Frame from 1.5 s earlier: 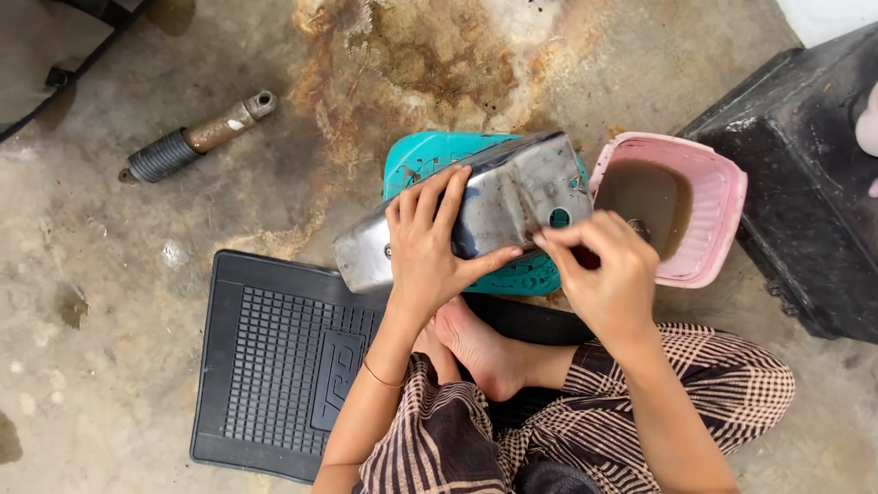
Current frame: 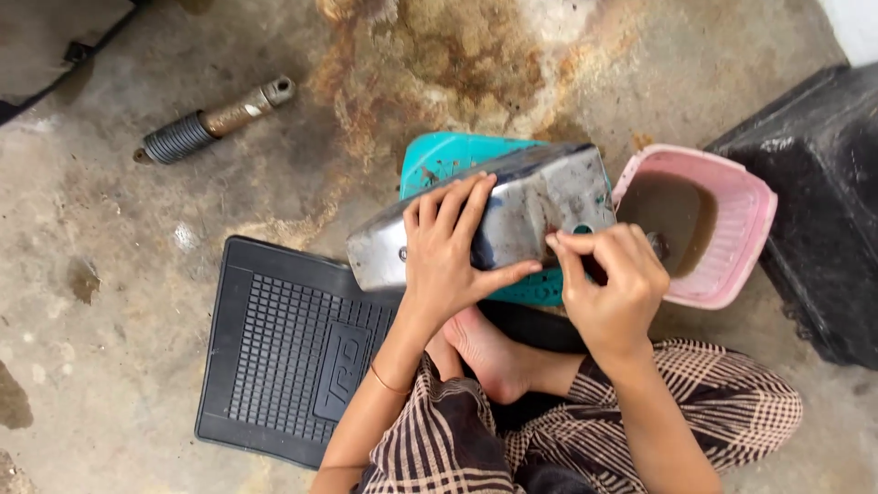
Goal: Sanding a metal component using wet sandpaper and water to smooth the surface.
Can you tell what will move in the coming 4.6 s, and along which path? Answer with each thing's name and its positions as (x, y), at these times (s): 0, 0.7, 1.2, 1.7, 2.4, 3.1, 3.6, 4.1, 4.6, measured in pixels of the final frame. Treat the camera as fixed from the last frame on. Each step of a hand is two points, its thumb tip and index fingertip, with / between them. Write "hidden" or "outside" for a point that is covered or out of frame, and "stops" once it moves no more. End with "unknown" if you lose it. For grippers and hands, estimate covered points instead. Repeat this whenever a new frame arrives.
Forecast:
small reddish-brown sandpaper piece: (551, 233) (544, 251) (549, 249) (560, 231) (561, 233) (547, 251) (551, 248) (561, 230) (560, 225)
right hand: (552, 231)/(557, 239) (543, 252)/(549, 264) (546, 249)/(561, 266) (560, 228)/(572, 248) (563, 226)/(575, 253) (545, 253)/(552, 270) (550, 245)/(564, 266) (561, 230)/(572, 245) (563, 226)/(572, 238)

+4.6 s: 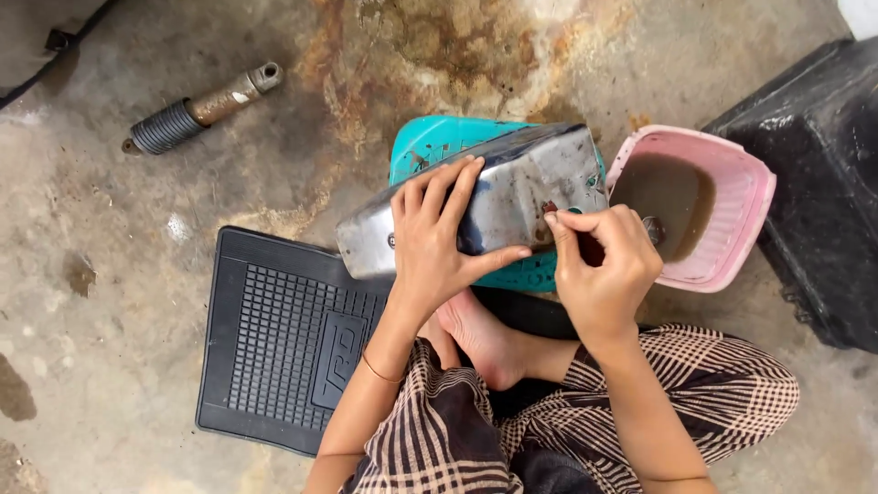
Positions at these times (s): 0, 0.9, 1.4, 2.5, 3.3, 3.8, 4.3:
small reddish-brown sandpaper piece: (549, 209) (534, 239) (600, 187) (578, 239) (534, 235) (540, 224) (538, 228)
right hand: (553, 209)/(561, 222) (536, 238)/(539, 253) (603, 185)/(617, 189) (576, 245)/(582, 229) (540, 244)/(541, 236) (547, 231)/(545, 237) (547, 236)/(539, 237)

